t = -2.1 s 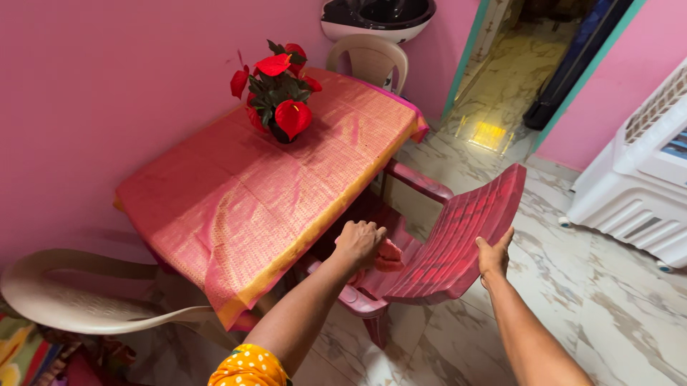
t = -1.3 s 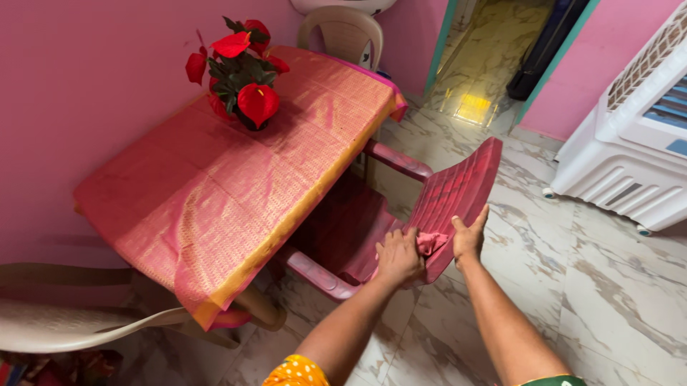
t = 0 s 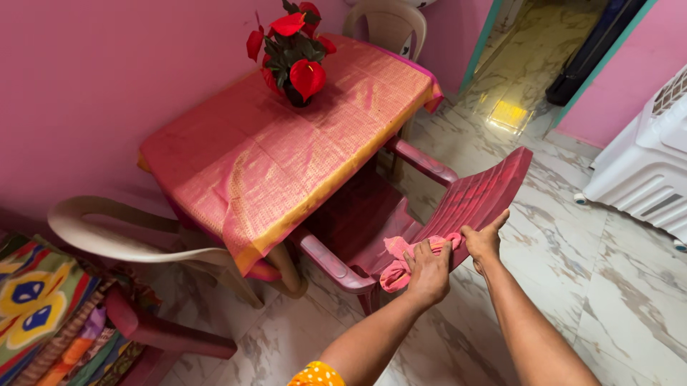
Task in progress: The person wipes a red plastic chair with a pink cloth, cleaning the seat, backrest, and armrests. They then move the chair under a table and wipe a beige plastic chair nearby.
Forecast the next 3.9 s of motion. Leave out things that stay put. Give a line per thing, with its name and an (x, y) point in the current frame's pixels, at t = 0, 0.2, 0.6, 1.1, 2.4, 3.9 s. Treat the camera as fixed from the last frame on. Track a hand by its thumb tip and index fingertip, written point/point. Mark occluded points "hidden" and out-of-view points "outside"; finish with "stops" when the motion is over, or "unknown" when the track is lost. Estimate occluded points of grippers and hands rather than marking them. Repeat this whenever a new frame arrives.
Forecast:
pink cloth: (400, 263) (403, 248) (414, 205) (412, 195) (414, 186) (422, 157)
red plastic armchair: (410, 227) (407, 213) (406, 185) (402, 178) (409, 171) (431, 157)
left hand: (439, 271)/(447, 239) (441, 254)/(447, 222) (451, 218)/(453, 182) (450, 213)/(453, 174) (446, 201)/(446, 175) (477, 146)/(454, 145)
right hand: (463, 229)/(512, 212) (461, 214)/(507, 196) (458, 174)/(494, 155) (456, 167)/(463, 147) (458, 151)/(459, 151) (464, 109)/(470, 114)

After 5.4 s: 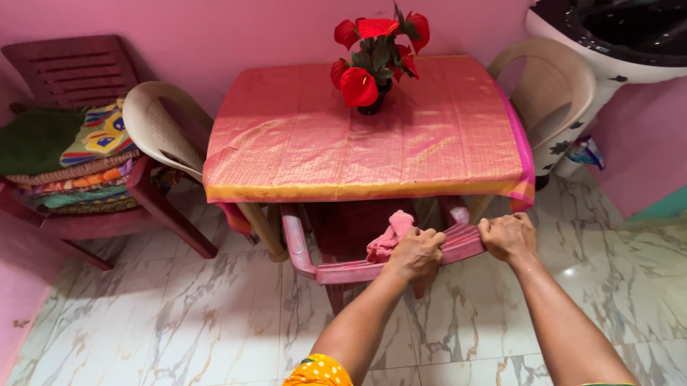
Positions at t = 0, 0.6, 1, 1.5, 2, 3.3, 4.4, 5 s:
pink cloth: (390, 237) (410, 211) (404, 206) (360, 229) (354, 235) outside (82, 115) (99, 94)
red plastic armchair: (384, 252) (394, 236) (389, 229) (403, 231) (407, 225) (359, 230) stops
beige plastic chair: (166, 134) (166, 134) (166, 134) (166, 134) (166, 134) (166, 134) (136, 118) (145, 101)
left hand: (430, 270)/(429, 261) (461, 224)/(457, 217) (453, 214)/(443, 214) (404, 243)/(396, 241) (404, 241)/(396, 238) (1, 176)/outside (113, 113)/(120, 113) (129, 96)/(134, 95)
right hand: (483, 219)/(489, 230) (485, 201)/(490, 183) (459, 211)/(465, 199) (417, 231)/(428, 236) (418, 233)/(422, 233) (179, 163)/(182, 158) (154, 153)/(150, 144) (139, 138)/(141, 124)

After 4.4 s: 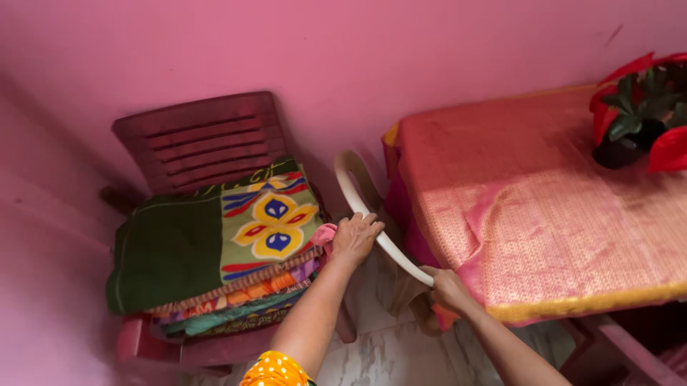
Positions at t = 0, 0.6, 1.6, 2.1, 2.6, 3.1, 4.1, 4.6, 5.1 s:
pink cloth: (324, 235) (308, 188) (367, 225) (484, 301) (485, 302) (488, 307) (486, 301) (494, 305) (504, 309)
red plastic armchair: (639, 348) (639, 348) (639, 348) (639, 348) outside outside outside outside outside
beige plastic chair: (376, 225) (363, 192) stops
left hand: (371, 232)/(377, 229) (351, 188)/(353, 186) (424, 220)/(421, 217) (560, 310)/(542, 306) (542, 323)/(547, 312) (552, 318)/(555, 310) (565, 306)/(542, 309) (574, 308)/(548, 314) (579, 312)/(559, 314)
right hand: (434, 287)/(416, 269) (381, 253)/(376, 230) (463, 288)/(469, 274) outside/(660, 384) (623, 385)/(644, 366) (611, 368)/(625, 369) (591, 372)/(603, 351) (574, 346)/(577, 333) (582, 379)/(587, 377)

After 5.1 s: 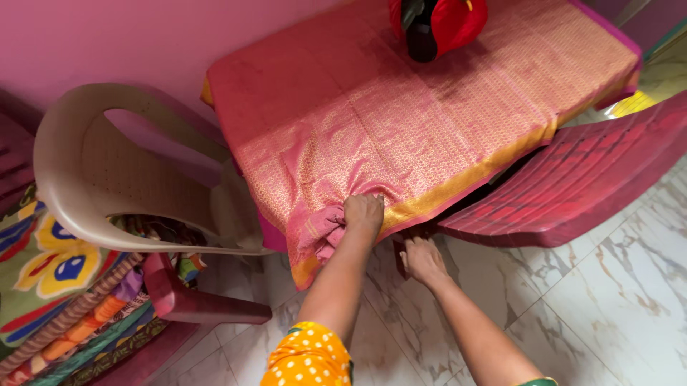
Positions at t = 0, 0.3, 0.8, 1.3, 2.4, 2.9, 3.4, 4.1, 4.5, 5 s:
pink cloth: (324, 228) (323, 237) (119, 231) (40, 288) (53, 267) (47, 313) (67, 267) (32, 273) (52, 266) (105, 309)
beige plastic chair: (134, 177) (134, 177) (134, 177) (102, 182) (95, 199) (78, 213) (82, 208) (70, 222) (74, 214) (70, 212)
left hand: (381, 198)/(371, 207) (370, 216)/(373, 206) (171, 196)/(178, 195) (44, 219)/(51, 207) (96, 241)/(95, 232) (76, 256)/(75, 256) (118, 242)/(114, 242) (92, 262)/(88, 259) (108, 247)/(107, 245) (114, 243)/(117, 239)
right hand: (403, 254)/(408, 249) (412, 254)/(411, 245) (281, 229)/(283, 220) (122, 256)/(108, 229) (156, 261)/(141, 243) (170, 273)/(155, 258) (184, 263)/(172, 249) (209, 269)/(208, 267) (199, 267)/(193, 255) (213, 261)/(207, 241)

